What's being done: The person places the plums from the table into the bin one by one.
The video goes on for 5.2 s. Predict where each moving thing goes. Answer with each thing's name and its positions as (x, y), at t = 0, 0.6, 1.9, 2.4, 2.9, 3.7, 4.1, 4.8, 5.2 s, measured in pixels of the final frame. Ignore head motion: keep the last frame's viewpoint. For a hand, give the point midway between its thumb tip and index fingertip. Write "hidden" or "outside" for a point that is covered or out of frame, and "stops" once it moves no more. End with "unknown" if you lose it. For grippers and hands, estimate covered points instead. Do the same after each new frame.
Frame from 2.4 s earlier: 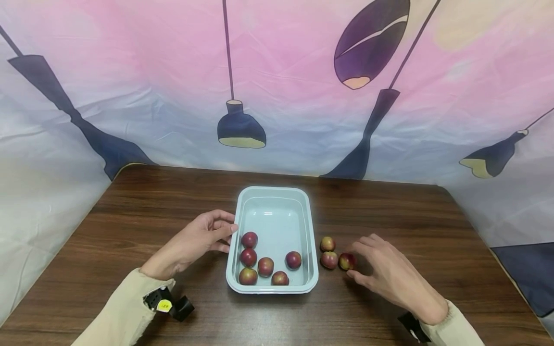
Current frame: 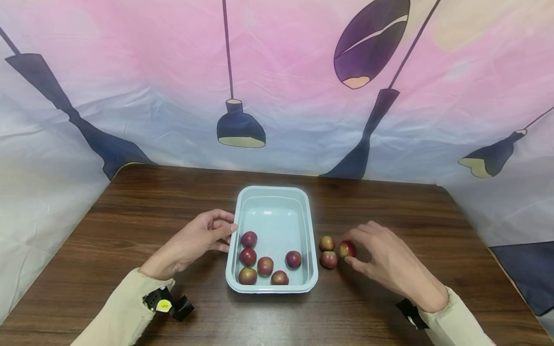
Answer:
dark red plum with a yellow patch: (347, 250) (341, 244) (317, 244) (306, 255) (294, 277) stops
right hand: (338, 252) (331, 248) (308, 248) (298, 260) (294, 264) (304, 257) (310, 255) (319, 257) (322, 258)

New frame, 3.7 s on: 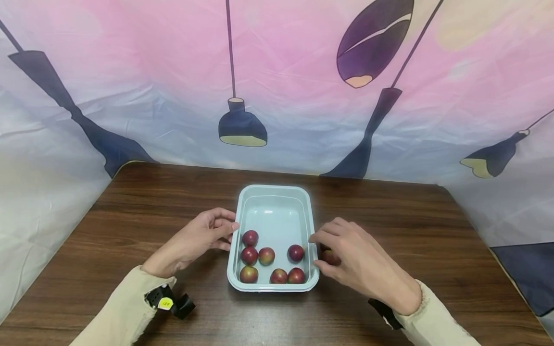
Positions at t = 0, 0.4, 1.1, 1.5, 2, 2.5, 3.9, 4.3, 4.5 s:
right hand: (306, 256) (311, 254) (320, 257) (323, 258) (325, 263) (322, 266) (326, 262) (326, 257) (326, 257)

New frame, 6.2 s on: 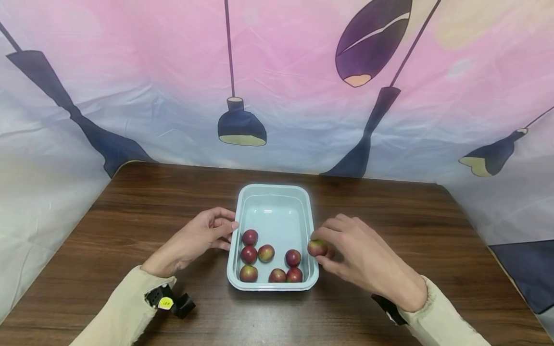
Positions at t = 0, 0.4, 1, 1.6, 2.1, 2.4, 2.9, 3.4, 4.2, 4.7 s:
dull red and green plum: (318, 247) (311, 251) (287, 274) stops
right hand: (311, 254) (304, 257) (298, 256) (312, 251) (319, 252) (320, 252) (319, 253) stops

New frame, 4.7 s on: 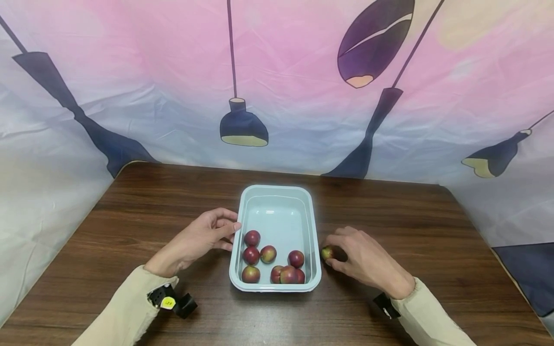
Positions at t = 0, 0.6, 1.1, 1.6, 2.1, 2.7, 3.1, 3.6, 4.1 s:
yellow-green and red plum: (328, 253) (331, 248) (333, 246) (329, 246) (325, 248) (308, 260) (297, 267) (277, 224) (277, 224)
right hand: (320, 258) (322, 253) (322, 251) (320, 252) (313, 255) (298, 271) (290, 273) (298, 266) unknown

